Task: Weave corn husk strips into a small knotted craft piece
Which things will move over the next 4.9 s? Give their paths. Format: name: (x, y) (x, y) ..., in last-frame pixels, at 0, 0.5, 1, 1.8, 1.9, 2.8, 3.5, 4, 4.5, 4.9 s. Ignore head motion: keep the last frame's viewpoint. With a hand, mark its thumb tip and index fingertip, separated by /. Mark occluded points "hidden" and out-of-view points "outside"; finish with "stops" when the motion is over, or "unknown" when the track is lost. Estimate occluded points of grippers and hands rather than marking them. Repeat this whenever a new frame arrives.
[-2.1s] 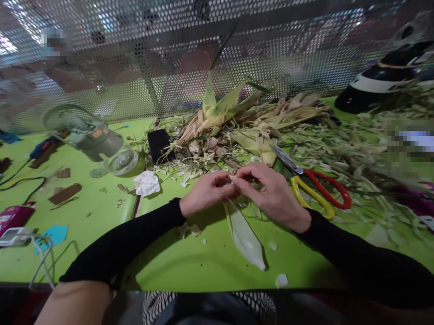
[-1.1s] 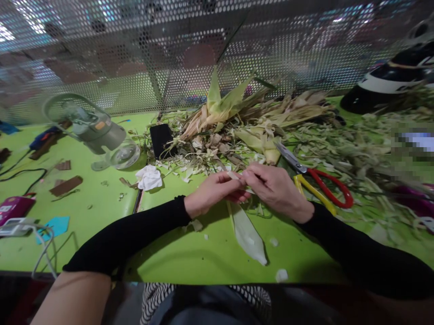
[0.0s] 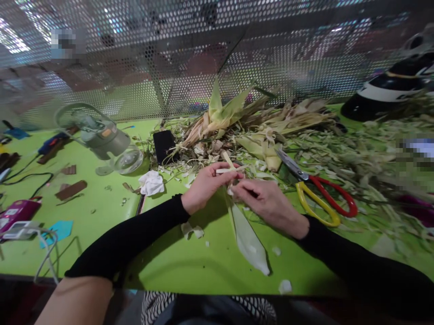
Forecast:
woven corn husk strips: (233, 170) (238, 175) (234, 179) (235, 180) (236, 187) (239, 187) (239, 191) (241, 175) (244, 173) (239, 184)
left hand: (239, 171)/(238, 167) (239, 172)/(232, 174) (236, 169)/(232, 171) (244, 191)/(244, 189) (246, 192)/(246, 189) (249, 180)/(249, 189) (244, 186)/(249, 191) (237, 170)/(241, 178) (234, 166)/(233, 181) (241, 184)/(236, 198)
right hand: (233, 183)/(245, 197) (235, 176)/(245, 188) (232, 181)/(239, 191) (235, 177)/(235, 179) (236, 177)/(237, 181) (242, 169)/(238, 177) (244, 168)/(242, 181) (241, 175)/(251, 188) (249, 173)/(261, 188) (241, 184)/(243, 191)

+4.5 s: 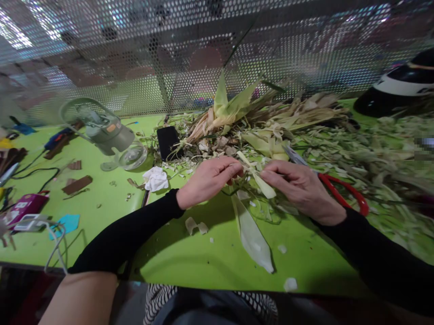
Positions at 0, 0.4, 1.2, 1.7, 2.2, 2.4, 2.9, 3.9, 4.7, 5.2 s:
woven corn husk strips: (252, 170) (247, 181) (248, 183) (248, 181) (246, 177) (247, 182) (250, 191) (244, 176) (243, 185) (243, 185)
left hand: (241, 163)/(239, 178) (249, 181)/(243, 195) (248, 180)/(239, 197) (248, 184)/(240, 187) (245, 178)/(237, 182) (250, 183)/(234, 190) (252, 178)/(232, 189) (246, 181)/(246, 174) (254, 188)/(249, 184) (245, 184)/(244, 186)
right hand: (257, 170)/(270, 186) (249, 181)/(251, 189) (245, 183)/(248, 184) (250, 171)/(250, 178) (242, 181)/(245, 177) (242, 184)/(244, 183) (246, 196)/(249, 192) (247, 178)/(248, 175) (244, 180)/(254, 197) (245, 171)/(254, 189)

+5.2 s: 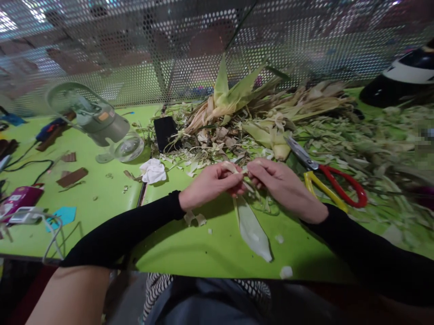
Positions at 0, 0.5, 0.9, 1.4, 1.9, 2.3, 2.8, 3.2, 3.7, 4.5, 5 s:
woven corn husk strips: (243, 177) (238, 173) (233, 168) (237, 163) (240, 165) (241, 171) (244, 160) (241, 164) (234, 161) (234, 166) (235, 171)
left hand: (245, 176)/(244, 178) (246, 174)/(242, 172) (236, 162)/(242, 167) (239, 166)/(234, 162) (247, 171)/(242, 167) (251, 174)/(242, 179) (240, 174)/(240, 179) (240, 168)/(241, 163) (235, 160)/(231, 157) (238, 164)/(237, 164) (243, 168)/(234, 170)
right hand: (245, 162)/(255, 181) (240, 185)/(256, 198) (237, 180)/(253, 194) (244, 168)/(253, 172) (241, 174)/(238, 178) (244, 178)/(246, 191) (252, 157)/(258, 173) (244, 167)/(249, 179) (240, 176)/(234, 172) (241, 170)/(241, 172) (241, 173)/(252, 186)

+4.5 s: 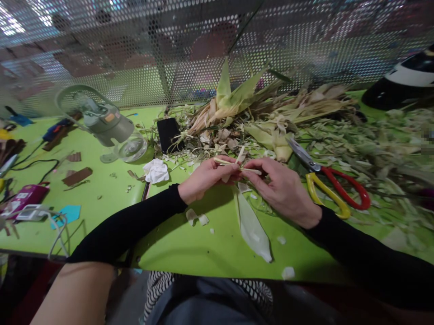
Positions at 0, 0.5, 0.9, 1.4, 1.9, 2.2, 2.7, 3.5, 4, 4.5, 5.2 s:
left hand: (240, 165)/(240, 165) (246, 168)/(237, 170) (244, 164)/(239, 162) (246, 170)/(244, 167) (235, 163)/(242, 163) (242, 168)/(244, 162) (239, 168)/(235, 161) (240, 159)/(239, 152) (242, 170)/(246, 162) (242, 166)/(243, 161) (242, 178)/(240, 172)
right hand: (243, 170)/(244, 172) (243, 174)/(254, 187) (231, 174)/(237, 190) (231, 187)/(247, 200) (244, 169)/(240, 166) (243, 172)/(242, 175) (239, 177)/(240, 177) (242, 169)/(247, 174) (249, 166)/(244, 164) (243, 175)/(238, 178) (239, 172)/(242, 178)

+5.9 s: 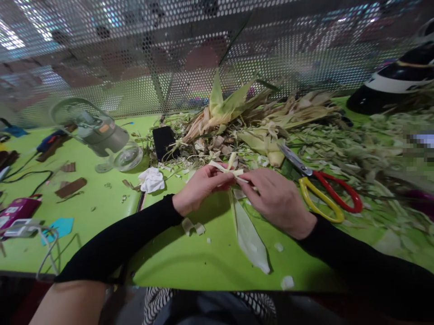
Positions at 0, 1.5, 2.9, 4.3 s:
woven corn husk strips: (231, 172) (232, 180) (236, 180) (236, 184)
left hand: (236, 173)/(230, 171) (237, 181)/(234, 184) (241, 179)/(234, 190) (237, 186)/(243, 184)

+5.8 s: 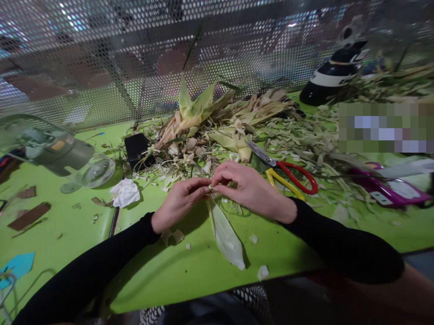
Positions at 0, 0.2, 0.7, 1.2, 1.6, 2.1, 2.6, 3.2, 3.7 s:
left hand: (213, 188)/(217, 186) (211, 186)/(216, 183) (213, 186)/(216, 184) (214, 188)/(216, 187) (217, 192)/(214, 191) (211, 183)/(205, 185) stops
right hand: (214, 183)/(215, 187) (213, 182)/(216, 186) (215, 180)/(214, 183) (213, 183)/(215, 181) (210, 186)/(212, 181) (206, 184)/(212, 180) (209, 190)/(208, 183) (210, 189)/(209, 184) (209, 186)/(205, 182)

